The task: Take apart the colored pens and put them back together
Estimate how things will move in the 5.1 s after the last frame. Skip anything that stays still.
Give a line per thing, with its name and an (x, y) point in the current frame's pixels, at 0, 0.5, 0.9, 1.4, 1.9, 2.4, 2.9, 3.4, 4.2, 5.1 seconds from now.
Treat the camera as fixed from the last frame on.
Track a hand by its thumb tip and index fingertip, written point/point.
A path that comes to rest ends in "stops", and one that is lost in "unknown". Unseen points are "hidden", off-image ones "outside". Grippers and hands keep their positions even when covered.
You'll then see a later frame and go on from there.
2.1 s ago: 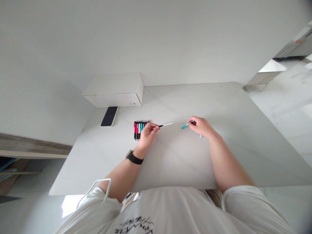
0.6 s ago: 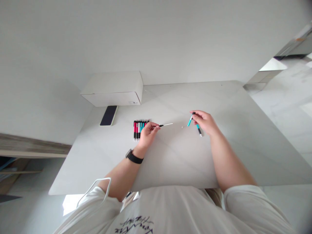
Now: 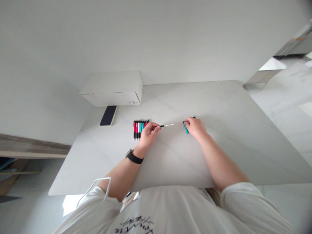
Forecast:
white ink refill: (168, 125) (170, 126) (169, 130) (169, 127) (171, 127) (179, 122) (177, 128) (177, 127) hidden (175, 121)
small pen spring: hidden hidden hidden hidden hidden hidden hidden hidden (164, 128) (171, 127)
left hand: (160, 127)/(159, 127) (161, 129)/(160, 128) (165, 133)/(165, 131) (162, 131)/(162, 129) (163, 132)/(163, 131) (163, 131)/(163, 131) (163, 131)/(163, 131) (163, 131)/(163, 131) (162, 130)/(162, 129) (163, 131)/(162, 128)
right hand: (185, 123)/(186, 123) (177, 126)/(176, 123) (173, 130)/(172, 131) (176, 126)/(175, 127) (176, 126)/(176, 126) (184, 117)/(184, 118) (177, 123)/(178, 124) (177, 119)/(178, 120) (166, 128)/(166, 129) (174, 123)/(172, 125)

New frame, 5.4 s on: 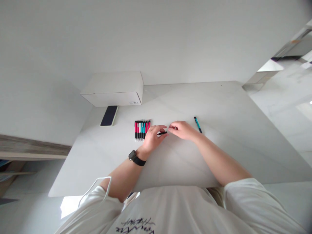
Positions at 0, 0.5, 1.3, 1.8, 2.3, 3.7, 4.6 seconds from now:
black pen grip section: (163, 133) (168, 128) (167, 128) (168, 128) (167, 128) (171, 124) (167, 128)
silver pen tip: (158, 135) (163, 128) (162, 129) (163, 128) (163, 129) hidden (161, 128)
left hand: (167, 135)/(166, 128) (164, 130)/(163, 127) (163, 130)/(161, 129) (163, 129)/(162, 129) (164, 130)/(162, 130) (161, 130)/(164, 129) (158, 129)/(161, 123)
right hand: (169, 129)/(171, 132) (172, 126)/(173, 131) (170, 128)/(170, 130) (169, 130)/(169, 127) (170, 129)/(169, 129) (174, 121)/(174, 119) (164, 125)/(166, 124)

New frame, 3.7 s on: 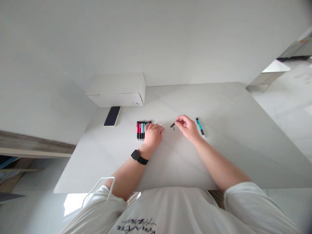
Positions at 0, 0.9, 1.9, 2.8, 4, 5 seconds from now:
black pen grip section: (173, 125) (168, 129) (168, 129) (168, 129) (173, 127) (170, 130)
left hand: (162, 130)/(166, 130) (160, 130)/(163, 124) (173, 147)/(174, 147) (164, 130)/(165, 125) (167, 131)/(166, 129) (167, 131)/(166, 130)
right hand: (176, 122)/(176, 120) (166, 126)/(168, 125) (181, 144)/(178, 146) (181, 142)/(179, 142) (177, 129)/(173, 126) (175, 131)/(172, 130)

